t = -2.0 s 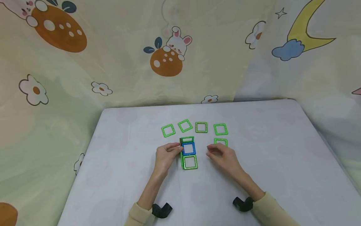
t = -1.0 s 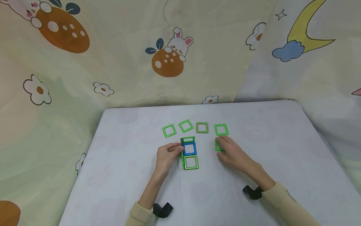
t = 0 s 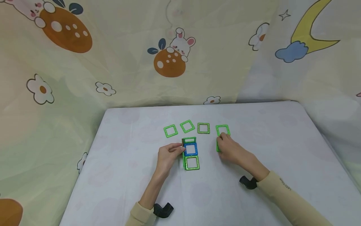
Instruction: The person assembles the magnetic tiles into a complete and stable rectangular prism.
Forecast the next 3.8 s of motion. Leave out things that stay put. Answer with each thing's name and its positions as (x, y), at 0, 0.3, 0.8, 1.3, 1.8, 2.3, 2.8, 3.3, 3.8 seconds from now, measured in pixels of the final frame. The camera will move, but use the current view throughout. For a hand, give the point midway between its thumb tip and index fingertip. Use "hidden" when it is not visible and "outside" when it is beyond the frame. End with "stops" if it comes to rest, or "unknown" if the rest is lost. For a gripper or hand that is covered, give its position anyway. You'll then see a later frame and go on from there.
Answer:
green square magnetic tile: (223, 145) (222, 145) (223, 145) (220, 145) (212, 145) (204, 146) (200, 145) stops
right hand: (221, 147) (221, 148) (222, 147) (217, 146) (213, 146) (205, 147) (202, 147) stops

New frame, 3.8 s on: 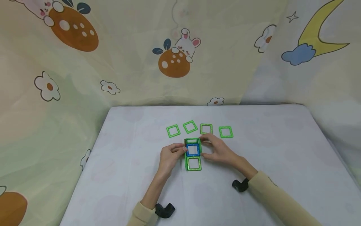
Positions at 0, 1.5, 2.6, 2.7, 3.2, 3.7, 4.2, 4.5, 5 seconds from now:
green square magnetic tile: (226, 132) (226, 132) (226, 132) (226, 131) (226, 131) (226, 132) (226, 134) (225, 136) (221, 140)
right hand: (202, 147) (223, 134) (225, 132) (225, 132) (224, 133) (226, 134) (225, 135) (225, 137) (221, 141)

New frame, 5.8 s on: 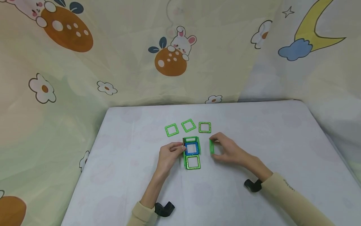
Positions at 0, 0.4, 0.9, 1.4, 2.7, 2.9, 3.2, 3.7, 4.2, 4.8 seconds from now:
green square magnetic tile: (199, 146) (199, 146) (199, 146) (199, 146) (198, 145) (198, 145) (197, 144) (193, 142) (188, 141) (183, 143)
green square magnetic tile: (212, 148) (208, 153) (205, 157) (203, 159) (201, 158) (201, 158) (201, 157) (200, 154) (198, 151) (197, 147)
left hand: (185, 147) (185, 146) (185, 146) (185, 146) (186, 146) (185, 146) (184, 146) (180, 144) (178, 146) (176, 154)
right hand: (213, 148) (209, 153) (206, 159) (204, 160) (200, 160) (200, 160) (200, 159) (200, 156) (198, 153) (196, 147)

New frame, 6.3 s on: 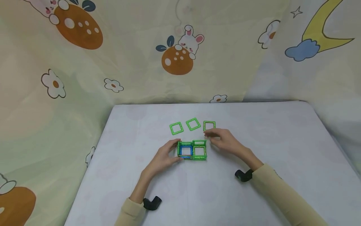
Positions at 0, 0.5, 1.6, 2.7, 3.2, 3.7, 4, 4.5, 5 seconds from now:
green and red square magnetic tile: (209, 126) (209, 126) (209, 126) (209, 128) (211, 134) (212, 143) (211, 147) (208, 149) (207, 149)
right hand: (209, 137) (209, 131) (209, 127) (210, 130) (212, 135) (214, 143) (212, 148) (210, 150) (209, 151)

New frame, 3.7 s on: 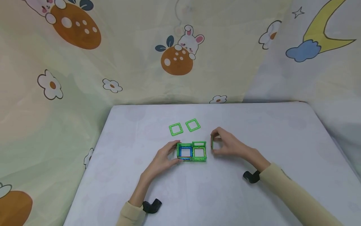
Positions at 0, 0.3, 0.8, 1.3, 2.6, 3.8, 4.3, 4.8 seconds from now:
green and red square magnetic tile: (212, 144) (211, 149) (208, 150) stops
right hand: (213, 144) (212, 150) (210, 151) (209, 152) (210, 150) (200, 130) (194, 126) (191, 126)

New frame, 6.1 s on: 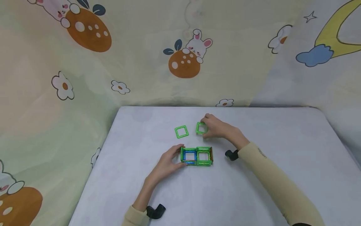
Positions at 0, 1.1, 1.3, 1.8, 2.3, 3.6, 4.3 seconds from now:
green square magnetic tile: (202, 129) (198, 147) (196, 150) (192, 153) stops
right hand: (203, 130) (199, 150) (197, 152) (191, 155) (190, 156) (191, 152) (195, 154)

